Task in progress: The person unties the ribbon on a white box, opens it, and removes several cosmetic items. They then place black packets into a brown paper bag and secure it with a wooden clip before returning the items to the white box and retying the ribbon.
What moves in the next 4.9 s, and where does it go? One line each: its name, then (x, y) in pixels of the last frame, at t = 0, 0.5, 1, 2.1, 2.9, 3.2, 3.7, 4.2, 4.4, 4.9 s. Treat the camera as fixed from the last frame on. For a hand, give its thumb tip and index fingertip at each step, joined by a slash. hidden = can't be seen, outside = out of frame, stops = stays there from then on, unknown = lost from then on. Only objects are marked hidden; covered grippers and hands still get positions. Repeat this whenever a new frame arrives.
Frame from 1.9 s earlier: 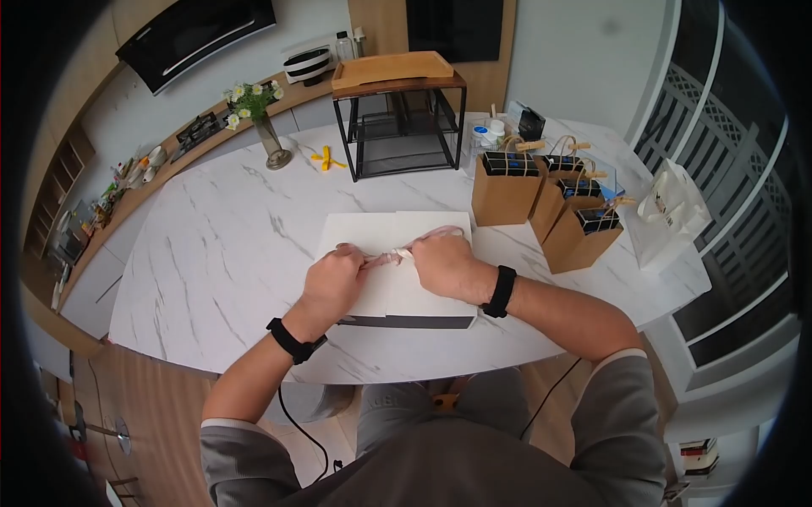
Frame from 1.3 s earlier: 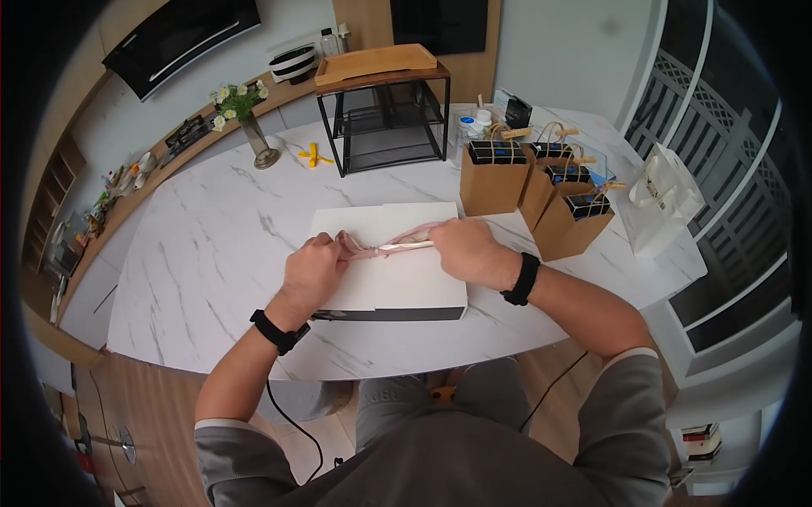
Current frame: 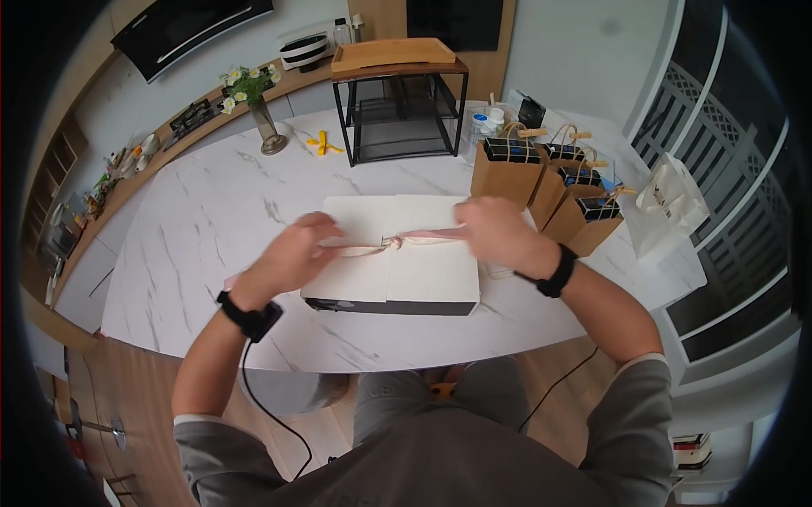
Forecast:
white gift box with flaps and black base: (393, 256) (393, 256) (393, 256) (393, 256) (402, 251) (402, 252) (389, 253) (369, 257) stops
pink and cream ribbon: (340, 251) (259, 275) (372, 243) (233, 228) stops
pink and cream ribbon: (434, 236) (464, 222) (454, 218) (349, 235) (465, 231) (449, 234) (436, 234) (415, 233) (437, 229) (512, 238)
left hand: (334, 255)/(341, 236) (387, 256)/(383, 246) (360, 261)/(366, 253) (382, 316)/(398, 291) (383, 307)/(401, 289) (359, 285)/(370, 275) (260, 266)/(266, 259) (362, 311)/(357, 281) (386, 316)/(394, 261) (460, 323)/(508, 276)
right hand: (465, 233)/(466, 226) (408, 248)/(397, 242) (409, 266)/(393, 244) (370, 233)/(365, 221) (530, 233)/(547, 226) (506, 241)/(514, 239) (470, 258)/(469, 212) (453, 252)/(445, 207) (468, 248)/(469, 203) (513, 269)/(501, 246)

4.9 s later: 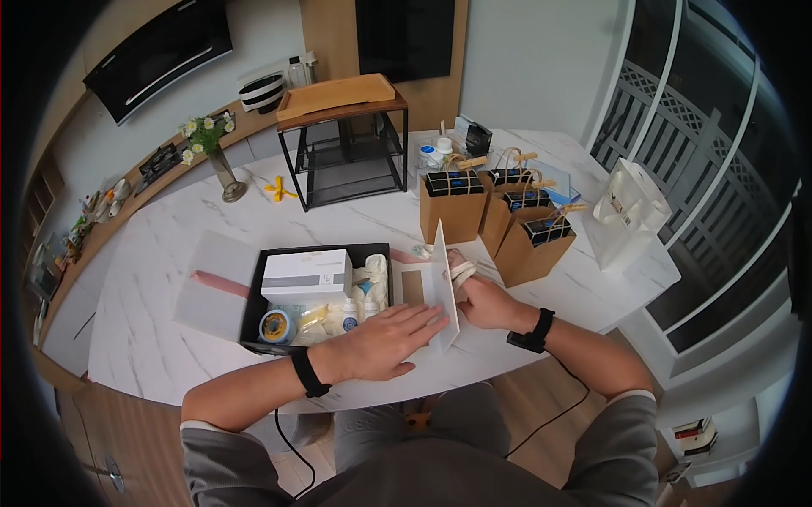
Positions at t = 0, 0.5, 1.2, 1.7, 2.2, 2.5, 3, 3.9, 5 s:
white gift box with flaps and black base: (321, 300) (317, 301) (301, 306) stops
pink and cream ribbon: (461, 270) (485, 255) (488, 270) (490, 280) stops
small white carton with grey stripe: (306, 275) (306, 275) (306, 275) (287, 276) (280, 271) (306, 233) (343, 236) (341, 250) (334, 234)
left hand: (410, 360)/(449, 313) (396, 340)/(403, 335) (378, 324)/(380, 310) (268, 301)/(271, 258) (260, 298)/(258, 248) (292, 269)/(281, 217) (331, 269)/(318, 217) (305, 275)/(327, 227) (305, 237)/(305, 235)
right hand: (462, 302)/(449, 281) (488, 264)/(487, 248) (370, 250)/(372, 228) (359, 283)/(353, 270) (355, 273)/(351, 262) (342, 248)/(353, 211) (369, 242)/(383, 220) (375, 225)/(382, 215) (343, 248)/(348, 228)

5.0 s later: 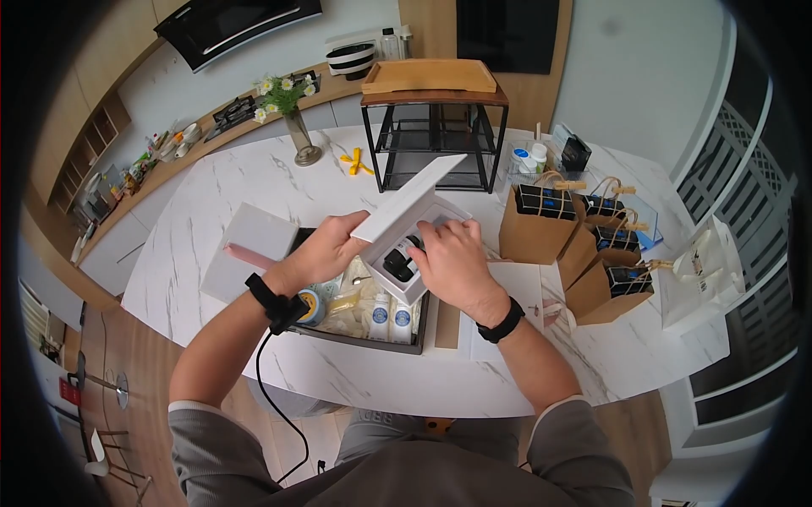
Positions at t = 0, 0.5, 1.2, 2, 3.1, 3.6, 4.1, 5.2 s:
small white carton with grey stripe: (406, 231) (416, 239) (419, 240) (371, 225) (334, 223) (342, 216) (355, 180) (349, 188)
pair of small dark bottles with white caps: (402, 260) (405, 276) (401, 274) (433, 222) (427, 225) (428, 226) (435, 221) (452, 221)
left hand: (372, 233)/(373, 228) (378, 246)/(375, 244) (371, 246)/(374, 244) (330, 225)/(338, 215) (293, 248)/(331, 212) (314, 251)/(326, 220) (338, 209)/(340, 153) (326, 186)/(341, 164)
right hand: (413, 251)/(423, 228) (413, 257)/(412, 241) (408, 258)/(404, 245) (447, 216)/(450, 198) (439, 223)/(437, 209) (438, 225)/(437, 211) (445, 222)/(444, 205) (462, 220)/(458, 209)

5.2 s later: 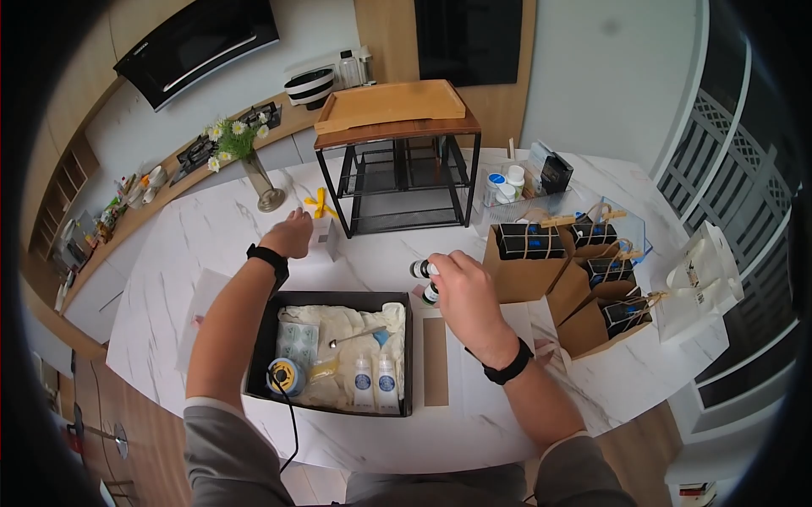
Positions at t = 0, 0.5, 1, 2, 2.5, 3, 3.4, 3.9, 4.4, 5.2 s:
small white carton with grey stripe: (313, 240) (298, 254) stops
pair of small dark bottles with white caps: (428, 280) (441, 299) (441, 303) (443, 304) (445, 304) (368, 239) (364, 235) stops
left hand: (291, 237)/(304, 211) (436, 299)/(444, 276) (437, 311)/(438, 293) (449, 307)/(442, 294) (455, 302)/(446, 296) (372, 248)/(366, 240) (364, 242)/(362, 230) (350, 240)/(359, 223) (354, 235)/(358, 218) (299, 392)/(285, 360)
right hand: (439, 278)/(434, 266) (444, 289)/(437, 278) (450, 283)/(449, 279) (455, 285)/(453, 276) (450, 284)/(453, 274) (449, 281)/(453, 261) (448, 283)/(459, 272) (448, 284)/(456, 275) (446, 285)/(451, 268) (410, 289)/(411, 268)

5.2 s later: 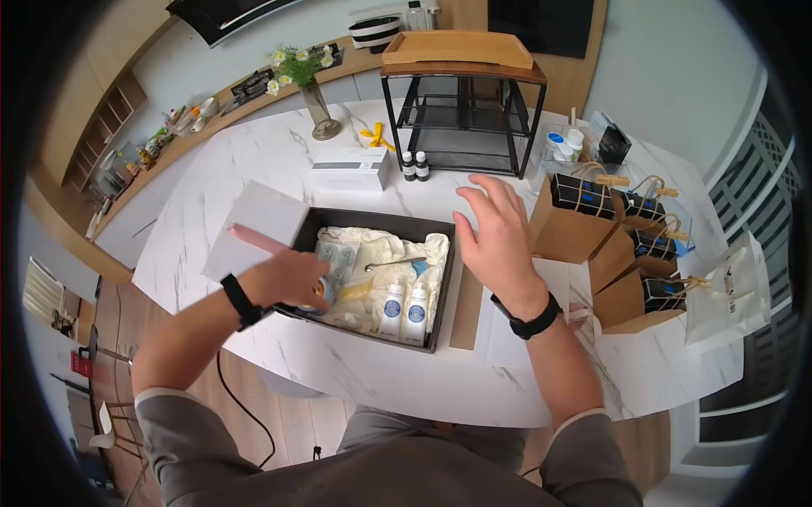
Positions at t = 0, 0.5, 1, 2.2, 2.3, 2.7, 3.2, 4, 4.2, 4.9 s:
round light blue jar: (322, 294) (320, 174) (330, 150) (328, 157) stops
pair of white tubes with blue labels: (403, 312) (403, 312) (403, 312) (409, 319) (410, 319) (408, 319) (358, 168) (365, 160) stops
left hand: (325, 311)/(318, 278) (319, 186)/(317, 159) (336, 166)/(333, 145) (432, 306)/(423, 293) (433, 305)/(425, 294) (422, 312)/(428, 301) (366, 156)/(370, 145) (371, 149)/(378, 142) (374, 163)/(378, 137) (364, 185)/(382, 138)
right hand: (461, 212)/(466, 188) (449, 233)/(451, 220) (450, 264)/(440, 249) (439, 252)/(446, 247) (443, 252)/(446, 251) unknown

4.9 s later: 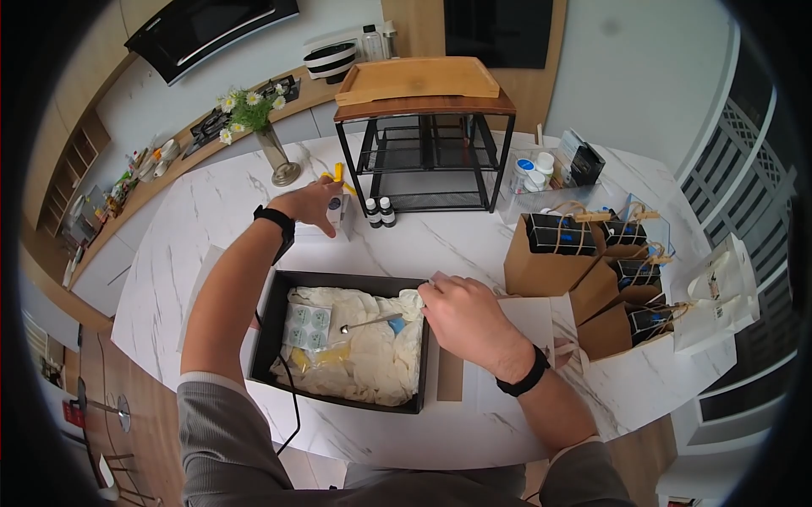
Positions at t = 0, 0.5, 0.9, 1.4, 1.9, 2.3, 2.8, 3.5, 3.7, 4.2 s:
white gift box with flaps and black base: (341, 341) (341, 341) (341, 341) (341, 341) (341, 341) (341, 341) (341, 341) (334, 356) (347, 334) (334, 356)
pink and cream ribbon: (570, 351) (570, 351) (570, 351) (570, 351) (570, 351) (570, 351) (570, 351) (556, 347) (552, 346) (444, 343)
left hand: (329, 238)/(343, 184) (304, 196)/(286, 161) (309, 309)/(302, 251) (301, 343)/(284, 308) (307, 345)/(282, 309) (305, 347)/(284, 311) (287, 345)/(265, 309) (240, 364)/(234, 345) (296, 399)/(290, 376) (303, 405)/(300, 381)
right hand: (429, 311)/(434, 302) (431, 293)/(431, 247) (415, 301)/(427, 240) (359, 373)/(376, 319) (361, 374)/(381, 331) (363, 375)/(381, 335) (371, 369)/(386, 324) (554, 346)/(560, 338) (555, 347)/(564, 344) (461, 337)/(448, 336)

